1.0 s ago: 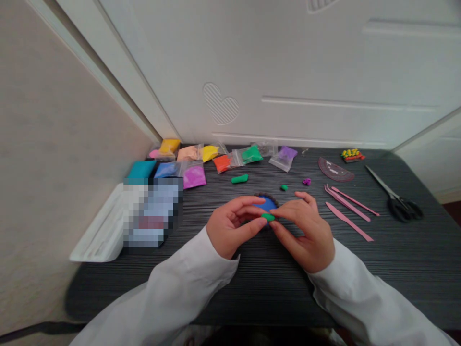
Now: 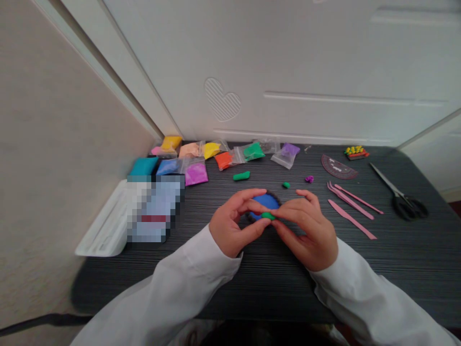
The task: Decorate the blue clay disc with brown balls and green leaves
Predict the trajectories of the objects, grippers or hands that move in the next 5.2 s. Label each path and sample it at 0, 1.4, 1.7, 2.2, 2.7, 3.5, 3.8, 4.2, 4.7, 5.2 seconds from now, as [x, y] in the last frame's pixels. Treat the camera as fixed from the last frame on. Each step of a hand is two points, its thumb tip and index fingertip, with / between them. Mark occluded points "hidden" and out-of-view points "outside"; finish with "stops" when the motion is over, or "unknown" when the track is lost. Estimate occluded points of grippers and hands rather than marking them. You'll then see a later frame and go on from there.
left hand: [267, 224]/[264, 192] [269, 219]/[260, 187] [268, 215]/[259, 190] [269, 215]/[260, 191] [268, 215]/[260, 190] [269, 217]/[255, 183] [269, 217]/[254, 181] [269, 216]/[253, 180] [268, 216]/[256, 184] [265, 214]/[254, 183]

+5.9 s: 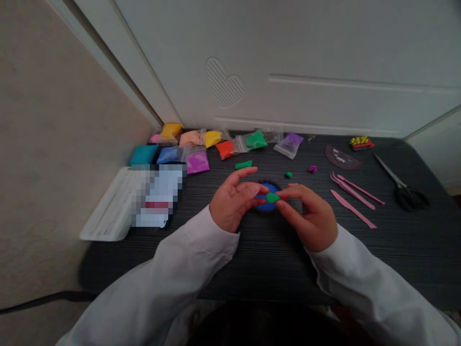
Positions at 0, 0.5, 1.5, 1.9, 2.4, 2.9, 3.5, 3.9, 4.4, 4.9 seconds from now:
green clay leaf: [272, 198] [269, 208] [273, 213] [305, 217] stops
small green clay lump: [289, 175] [289, 175] [289, 175] [289, 175] [289, 175] [288, 174] [295, 185] [303, 186] [300, 188] [304, 190]
left hand: [262, 189]/[256, 171] [269, 199]/[269, 188] [271, 205]/[274, 192] [256, 186]/[264, 181] [240, 171]/[251, 168] [240, 169]/[250, 167] [252, 181]/[261, 177] [253, 183]/[263, 179] [252, 183]/[263, 179] [244, 177]/[255, 175]
right hand: [279, 206]/[275, 199] [278, 213]/[271, 204] [282, 214]/[276, 206] [313, 220]/[308, 214] [319, 212]/[311, 205] [289, 177]/[283, 170] [300, 190]/[286, 181] [300, 193]/[302, 185] [298, 195]/[305, 186] [299, 196]/[304, 191]

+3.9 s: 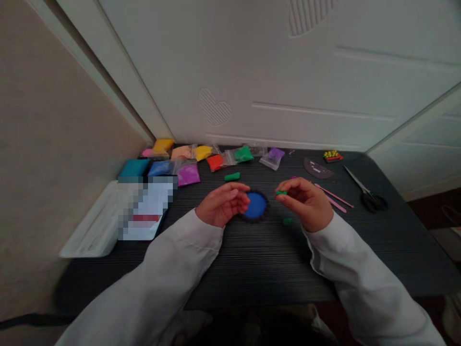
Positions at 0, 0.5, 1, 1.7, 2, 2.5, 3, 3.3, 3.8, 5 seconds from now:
small green clay lump: [281, 193] [279, 195] [282, 197] [285, 197] [281, 192] [295, 191] [288, 188] [302, 197] hidden [283, 195]
left hand: [239, 192]/[248, 189] [238, 192]/[248, 188] [232, 187]/[242, 185] [232, 187]/[242, 185] [232, 187]/[242, 185] [231, 187]/[241, 184] [230, 186]/[241, 184] [230, 186]/[241, 184] [235, 191]/[241, 186] [243, 196]/[248, 192]
right hand: [279, 200]/[281, 192] [278, 201]/[283, 194] [278, 202]/[283, 198] [279, 201]/[284, 200] [283, 195]/[272, 185] [288, 195]/[290, 198] [290, 191]/[283, 180] [307, 191]/[303, 195] [281, 199]/[284, 194] [293, 224]/[287, 218]

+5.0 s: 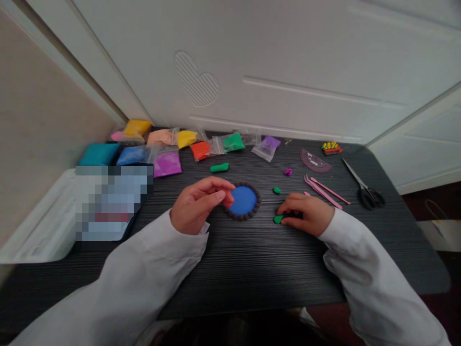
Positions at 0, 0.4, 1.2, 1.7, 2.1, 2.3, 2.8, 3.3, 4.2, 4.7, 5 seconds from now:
green clay leaf: [278, 219] [278, 215] [275, 200] [273, 192] [273, 192] [273, 189] [260, 196] [227, 207] [232, 211] stops
left hand: [227, 194]/[233, 188] [227, 195]/[234, 189] [218, 178]/[220, 181] [211, 173]/[212, 174] [213, 172]/[215, 175] [213, 172]/[215, 175] [234, 198]/[237, 194] [240, 215]/[244, 211] [243, 215]/[246, 215] [245, 219]/[249, 217] [244, 219]/[248, 214]
right hand: [285, 222]/[278, 216] [282, 220]/[278, 215] [277, 212]/[277, 206] [276, 205]/[276, 199] [276, 204]/[276, 197] [279, 200]/[279, 193] [273, 210]/[270, 200] [254, 220]/[249, 210] [253, 224]/[248, 211] [256, 223]/[249, 215] [257, 223]/[250, 215]

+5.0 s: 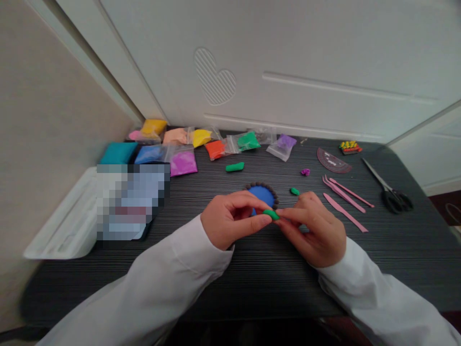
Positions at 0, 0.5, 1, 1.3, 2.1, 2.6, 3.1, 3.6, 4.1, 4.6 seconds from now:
green clay leaf: [271, 214] [251, 183] [230, 173] [229, 177] [280, 247] [275, 242] [271, 240] [279, 253] [277, 248] [281, 252]
left hand: [269, 220]/[271, 214] [249, 187]/[247, 184] [230, 175]/[226, 175] [229, 178]/[225, 179] [280, 254]/[276, 245] [275, 250]/[271, 243] [272, 247]/[266, 238] [277, 255]/[272, 249] [279, 257]/[270, 245] [283, 261]/[273, 247]
right hand: [281, 224]/[276, 215] [296, 196]/[295, 183] [291, 195]/[285, 188] [294, 190]/[287, 187] [291, 196]/[284, 190] [292, 197]/[288, 188] [298, 227]/[288, 217] [288, 263]/[287, 243] [287, 263]/[284, 244] [288, 267]/[284, 249]

